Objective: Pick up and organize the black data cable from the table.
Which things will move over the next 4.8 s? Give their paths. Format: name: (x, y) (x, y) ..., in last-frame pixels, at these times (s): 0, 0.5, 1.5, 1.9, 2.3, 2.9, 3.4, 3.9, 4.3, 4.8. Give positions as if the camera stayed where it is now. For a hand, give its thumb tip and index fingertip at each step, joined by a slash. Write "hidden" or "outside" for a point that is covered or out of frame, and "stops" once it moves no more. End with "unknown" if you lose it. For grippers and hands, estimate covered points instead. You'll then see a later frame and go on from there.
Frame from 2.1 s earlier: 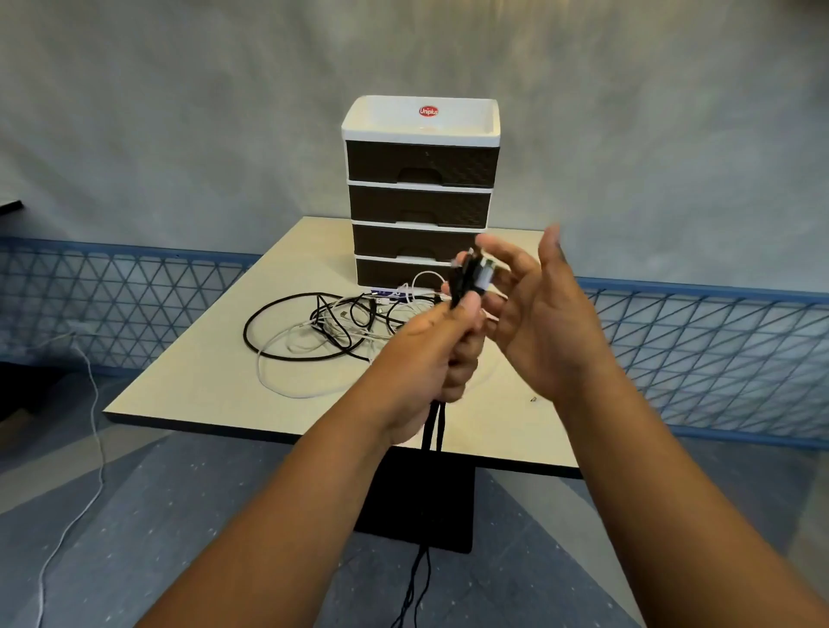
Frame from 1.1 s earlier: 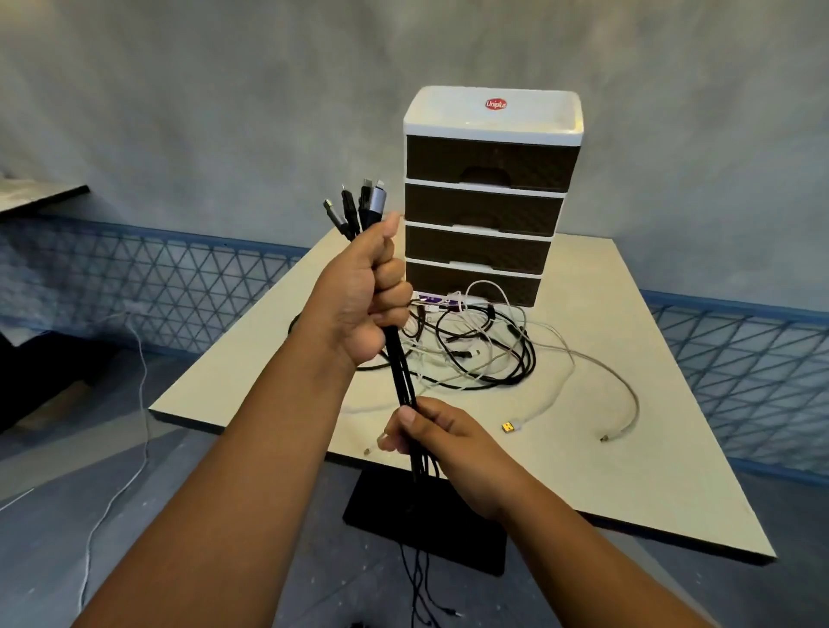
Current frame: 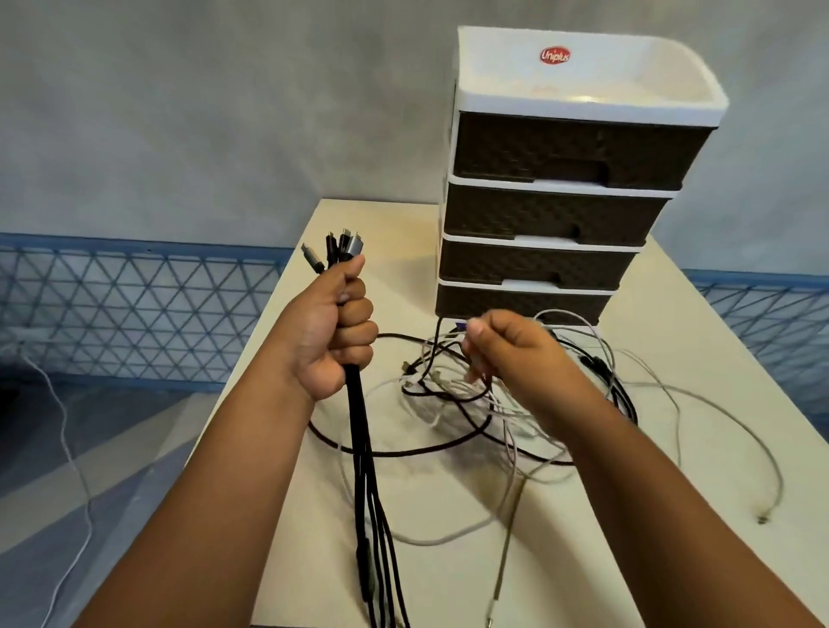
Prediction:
bundle of black cables: (355, 395) (354, 393) (302, 414) (309, 415) (330, 412) (352, 422) (475, 508) (606, 608) (633, 610) outside
thick black cable: (402, 453) (378, 481) (377, 513) (373, 516) (495, 258) (522, 147) outside outside (746, 604) (696, 618)
tangle of white cables: (499, 414) (514, 358) (519, 405) stops
left hand: (362, 260)/(337, 303) (371, 253)/(386, 284) (319, 282)/(320, 308) (337, 287)/(334, 315) (365, 284)/(360, 312) (388, 287)/(386, 317) (516, 332)/(532, 379) (610, 411)/(621, 435) (576, 426)/(604, 466) (546, 430)/(596, 495)
right hand: (468, 321)/(465, 350) (529, 115)/(503, 138) (476, 334)/(455, 336) (514, 383)/(498, 375) (541, 249)/(541, 254) (584, 189)/(544, 172) (647, 278)/(684, 229) (672, 395)/(697, 359) (627, 535)/(628, 527) (573, 531)/(560, 521)

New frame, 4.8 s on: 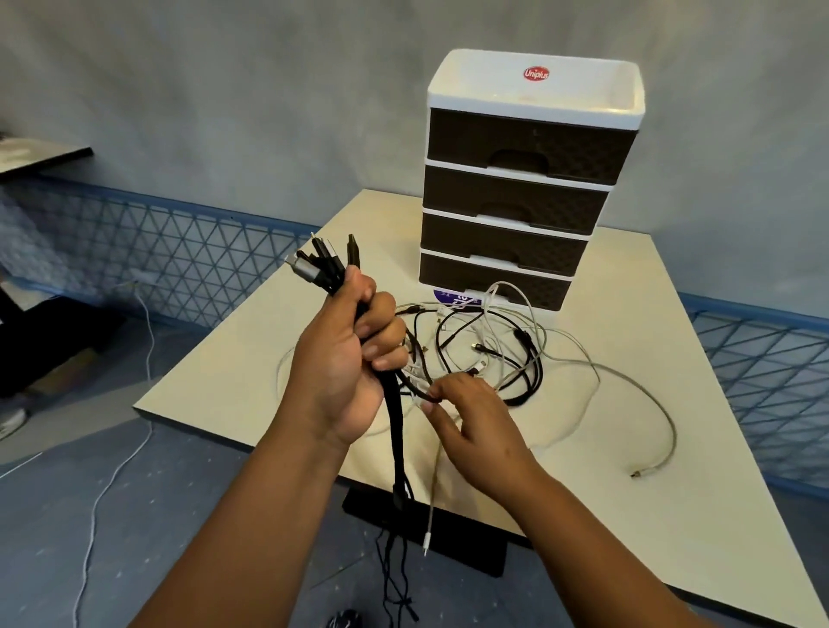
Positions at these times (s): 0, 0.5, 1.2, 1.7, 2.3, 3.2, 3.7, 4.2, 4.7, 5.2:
bundle of black cables: (392, 401) (317, 333) (323, 274) (298, 264) (267, 251) (256, 253) (265, 257) (273, 264) (300, 314) (309, 413)
thick black cable: (421, 392) (389, 265) (343, 45) (299, 304) (227, 50) (304, 147) (265, 54) (277, 68) (375, 118) (467, 272)
tangle of white cables: (473, 343) (473, 343) (473, 343) (473, 343) (395, 258) (326, 234) (326, 219) (315, 207) (357, 247) (422, 352)
left hand: (357, 267)/(368, 300) (271, 206)/(278, 235) (307, 154)/(346, 183) (335, 166)/(320, 185) (304, 151)/(284, 177) (301, 164)/(273, 186) (305, 170)/(279, 191) (312, 176)/(290, 199) (353, 217)/(327, 241) (366, 291)/(340, 323)
right hand: (425, 401)/(425, 400) (442, 248)/(431, 267) (366, 67)/(346, 85) (366, 252)/(366, 242) (409, 74)/(407, 81) (449, 228)/(448, 233) (452, 139)/(437, 149) (482, 138)/(462, 142) (557, 196)/(527, 196) (521, 372)/(511, 378)

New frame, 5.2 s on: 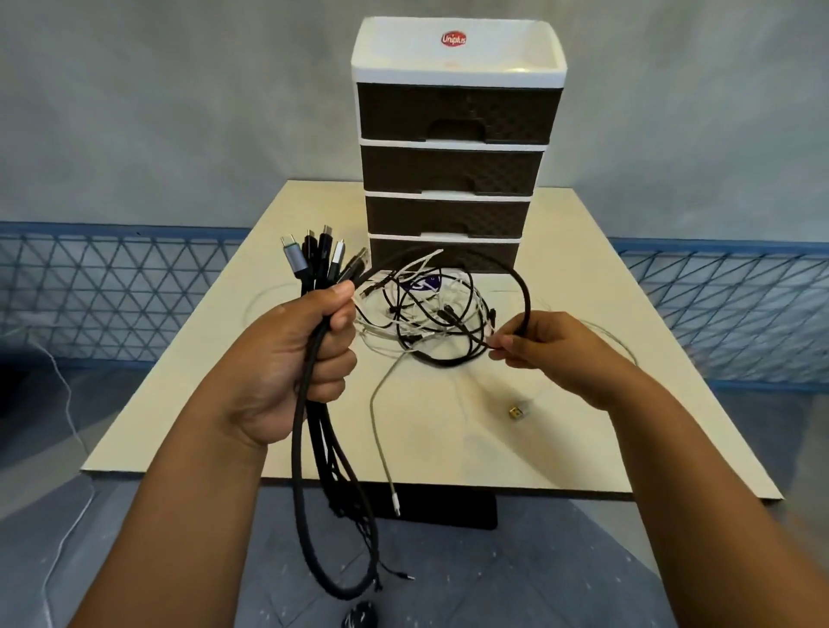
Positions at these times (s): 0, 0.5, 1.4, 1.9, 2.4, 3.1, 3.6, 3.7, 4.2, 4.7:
bundle of black cables: (319, 427) (361, 498) (416, 520) (418, 516) (518, 544) (413, 467) (391, 422) (385, 404) (346, 341) (334, 310)
thick black cable: (460, 249) (525, 261) (514, 401) (535, 599) hidden hidden hidden hidden hidden hidden
black multi-head cable: (451, 361) (451, 361) (451, 361) (451, 361) (451, 361) (451, 361) (451, 361) (451, 361) (448, 365) (465, 273)
left hand: (349, 286)/(330, 326) (390, 334)/(375, 381) (484, 363)/(486, 414) (407, 315)/(408, 394) (517, 341)/(476, 449) (371, 318)/(322, 411) (338, 256)/(328, 337) (342, 247)/(327, 322) (336, 218)/(309, 267) (333, 194)/(305, 239)
right hand: (501, 338)/(492, 345) (572, 286)/(557, 277) (574, 423)/(546, 457) (556, 506)/(541, 522) (464, 612)/(458, 593) (427, 530)/(471, 557) (453, 405)/(450, 421) (465, 389)/(465, 406) (467, 349)/(481, 358) (473, 228)/(468, 229)

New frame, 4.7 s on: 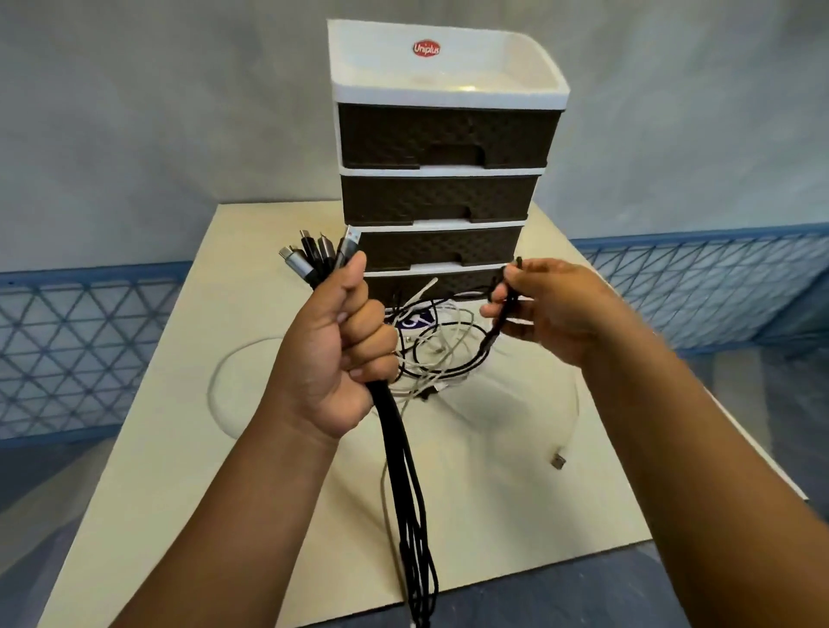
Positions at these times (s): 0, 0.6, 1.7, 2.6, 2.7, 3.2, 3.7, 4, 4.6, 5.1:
bundle of black cables: (389, 414) (371, 384) (373, 343) (323, 344) (318, 346) (349, 365) (325, 355) (279, 328) (278, 313) (273, 329)
black multi-head cable: (499, 324) (552, 1) (392, 345) (382, 346) (383, 352) (405, 389) (433, 275) (394, 255) (368, 224) (422, 48)
tangle of white cables: (434, 350) (434, 350) (434, 350) (434, 350) (434, 350) (434, 350) (434, 350) (441, 361) (415, 373) (410, 317)
left hand: (361, 260)/(337, 325) (341, 228)/(323, 284) (359, 238)/(364, 280) (255, 178)/(260, 236) (277, 181)/(287, 226) (383, 243)/(372, 260) (354, 225)/(329, 247) (272, 156)/(243, 199) (248, 108)/(224, 156) (242, 143)/(239, 193)
right hand: (505, 273)/(498, 274) outside (359, 364)/(359, 333) (507, 297)/(492, 302) (510, 227)/(490, 231) (419, 239)/(385, 209) (428, 294)/(424, 317) (454, 309)/(459, 324) (398, 299)/(402, 298) (466, 15)/(448, 62)

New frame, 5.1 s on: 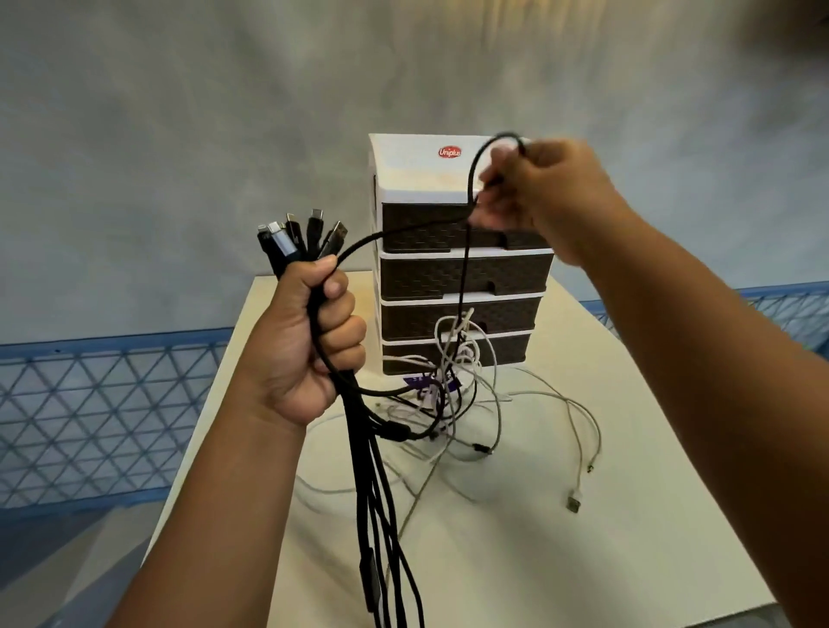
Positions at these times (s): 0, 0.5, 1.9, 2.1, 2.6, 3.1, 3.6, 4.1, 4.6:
bundle of black cables: (354, 408) (393, 422) (382, 421) (390, 415) (345, 426) (458, 563) outside outside outside
black multi-head cable: (473, 181) (455, 65) (328, 234) (315, 220) (188, 197) (419, 285) (704, 522) outside outside
tangle of white cables: (453, 388) (440, 413) (438, 423) (444, 441) (445, 460) stops
left hand: (338, 258)/(329, 294) (408, 289)/(432, 294) (346, 273)/(362, 303) (340, 260)/(360, 292) (284, 249)/(305, 284) (467, 343)/(480, 389) (762, 576)/outside outside/(788, 626) (708, 575)/outside
right hand: (500, 148)/(485, 181) (415, 135)/(397, 132) (443, 453)/(439, 439) (441, 472)/(432, 466) (490, 452)/(483, 452) (513, 448)/(478, 436) outside/(804, 487) outside outside

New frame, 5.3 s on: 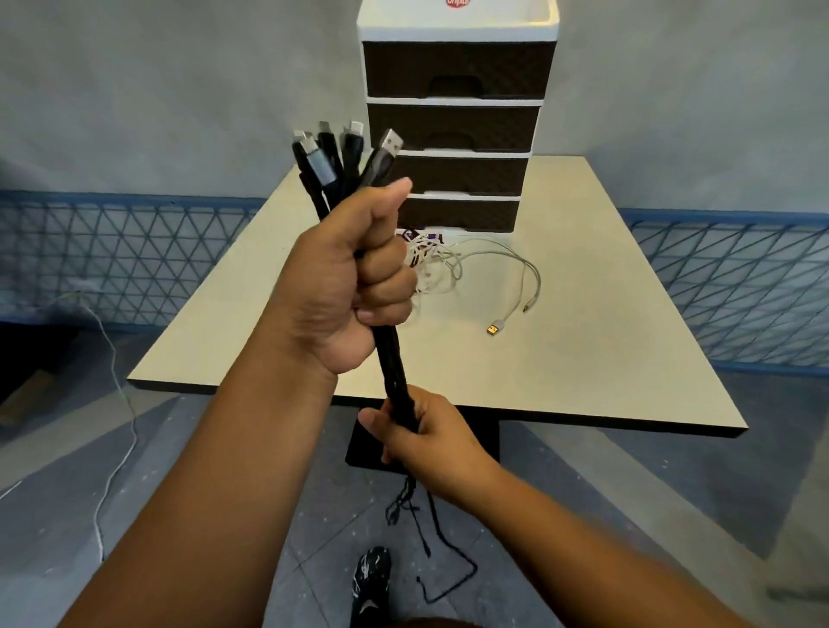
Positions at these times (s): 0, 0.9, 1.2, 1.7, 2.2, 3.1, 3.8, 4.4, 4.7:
bundle of black cables: (390, 356) (220, 279) (191, 260) (190, 246) (241, 221) (280, 212) (238, 222) (205, 225) (178, 229)
thin black cable: (382, 255) (382, 255) (382, 255) (382, 255) (401, 252) (308, 217) (291, 276) (239, 258) (258, 311)
tangle of white cables: (434, 265) (434, 265) (434, 265) (403, 259) (357, 228) stops
left hand: (402, 192)/(348, 255) (182, 150)/(155, 203) (175, 154)/(147, 196) (192, 147)/(163, 184) (244, 128)/(217, 161) (254, 103)/(300, 125) (198, 116)/(210, 137) (185, 119)/(178, 161) (161, 128)/(150, 170)
right hand: (359, 414)/(383, 431) (308, 308)/(263, 324) (292, 347)/(277, 343) (311, 280)/(312, 286) (387, 220)/(397, 228) (300, 170)/(297, 175) (307, 293)/(326, 331) (340, 290)/(347, 302) (300, 326)/(303, 301)

